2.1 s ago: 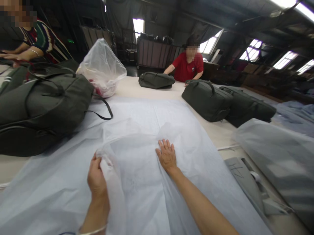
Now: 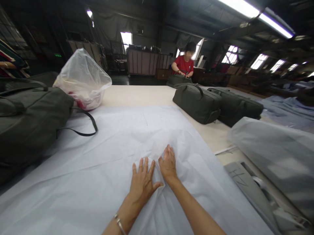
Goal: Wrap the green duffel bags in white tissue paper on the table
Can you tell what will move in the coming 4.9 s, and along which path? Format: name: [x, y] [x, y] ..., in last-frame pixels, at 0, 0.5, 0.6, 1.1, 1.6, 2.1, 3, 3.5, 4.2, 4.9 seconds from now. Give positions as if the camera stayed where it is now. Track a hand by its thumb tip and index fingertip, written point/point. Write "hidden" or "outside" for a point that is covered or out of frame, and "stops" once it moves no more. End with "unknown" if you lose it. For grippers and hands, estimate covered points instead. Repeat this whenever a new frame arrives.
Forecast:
large white tissue paper sheet: [113, 166] [121, 160] stops
narrow white tissue paper sheet: [184, 170] [184, 167] [185, 168] [183, 168] [184, 167] [184, 169] [183, 169] [183, 170] [184, 176] [184, 176]
left hand: [159, 183]/[154, 162] [157, 160]/[155, 146] [156, 159]/[154, 146] [157, 159]/[154, 145] [157, 161]/[156, 147] [158, 162]/[153, 147] [161, 166]/[158, 151] [161, 171]/[157, 154] [160, 168]/[156, 153] [160, 168]/[156, 152]
right hand: [162, 158]/[164, 149] [166, 152]/[165, 142] [167, 151]/[167, 141] [168, 159]/[165, 147] [170, 151]/[169, 143] [161, 150]/[162, 140] [160, 151]/[161, 144] [160, 151]/[161, 145] [279, 180]/[270, 177] [308, 207]/[304, 211]

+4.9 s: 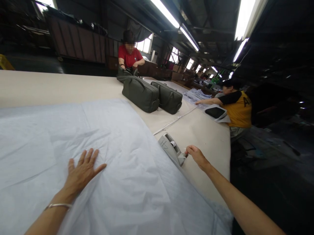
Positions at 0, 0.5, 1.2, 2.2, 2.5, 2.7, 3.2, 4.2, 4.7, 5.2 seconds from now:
large white tissue paper sheet: [42, 170] [42, 170] [42, 170] [42, 170] [42, 170] [42, 170] [42, 170] outside outside outside
piece of clear tape: [185, 155] [150, 145] [104, 133] [108, 133] [110, 134] [110, 134] [110, 134] [110, 134] [110, 134] hidden
left hand: [102, 164]/[97, 151] [103, 164]/[98, 152] [105, 166]/[100, 152] [106, 164]/[100, 152] [79, 158]/[77, 149] [36, 231]/[37, 205] unknown

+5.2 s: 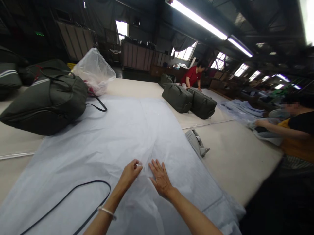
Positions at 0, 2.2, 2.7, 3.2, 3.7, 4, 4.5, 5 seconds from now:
large white tissue paper sheet: [115, 157] [116, 158] [116, 158] [112, 167] [108, 176] [106, 181] [112, 184] [112, 185]
right hand: [149, 177]/[149, 163] [162, 167]/[160, 155] outside/[192, 221] outside outside outside outside outside/[186, 234]

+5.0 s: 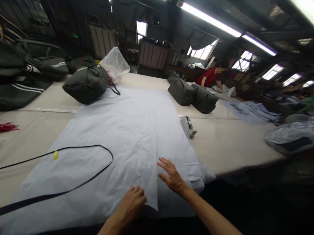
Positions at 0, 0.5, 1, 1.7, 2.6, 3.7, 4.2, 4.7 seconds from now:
large white tissue paper sheet: [118, 140] [120, 139] [123, 134] stops
piece of clear tape: hidden hidden hidden hidden [195, 131] [152, 117] [155, 116] [153, 117]
left hand: [144, 202]/[144, 204] [144, 209]/[142, 206] [145, 177]/[150, 167] unknown
right hand: [160, 174]/[157, 164] [161, 161]/[161, 151] [157, 157]/[158, 146] [197, 127]/[198, 127] [196, 125]/[197, 127] [151, 116]/[152, 115] [155, 114]/[158, 114] [155, 117]/[152, 115]

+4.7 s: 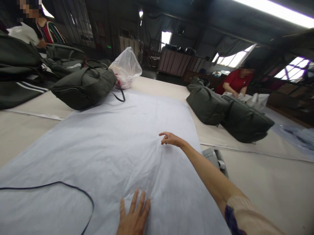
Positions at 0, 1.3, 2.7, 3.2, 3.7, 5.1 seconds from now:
large white tissue paper sheet: [113, 157] [113, 157] [113, 157] [113, 157] [113, 157] [99, 171]
narrow white tissue paper sheet: [178, 163] [178, 163] [178, 163] [178, 163] [178, 163] [181, 216]
piece of clear tape: [159, 138] [168, 136] [165, 140] stops
piece of clear tape: hidden hidden [239, 190] [247, 195] outside outside
left hand: [134, 223]/[150, 200] [142, 234]/[150, 200] outside outside outside outside
right hand: [162, 143]/[159, 136] [167, 134]/[166, 136] [235, 181]/[237, 185] [242, 189]/[246, 190] outside outside

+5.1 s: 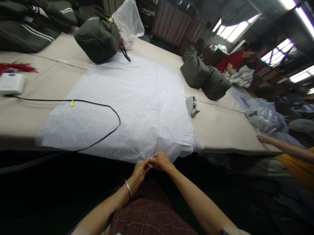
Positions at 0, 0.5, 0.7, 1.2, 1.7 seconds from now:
left hand: [150, 159]/[148, 160] [149, 158]/[146, 157] [149, 159]/[147, 158] [146, 159]/[144, 158] [140, 158]/[137, 156]
right hand: [150, 161]/[153, 164] [154, 172]/[159, 179] [159, 165]/[154, 166] [157, 162]/[154, 162] [155, 161]/[155, 162]

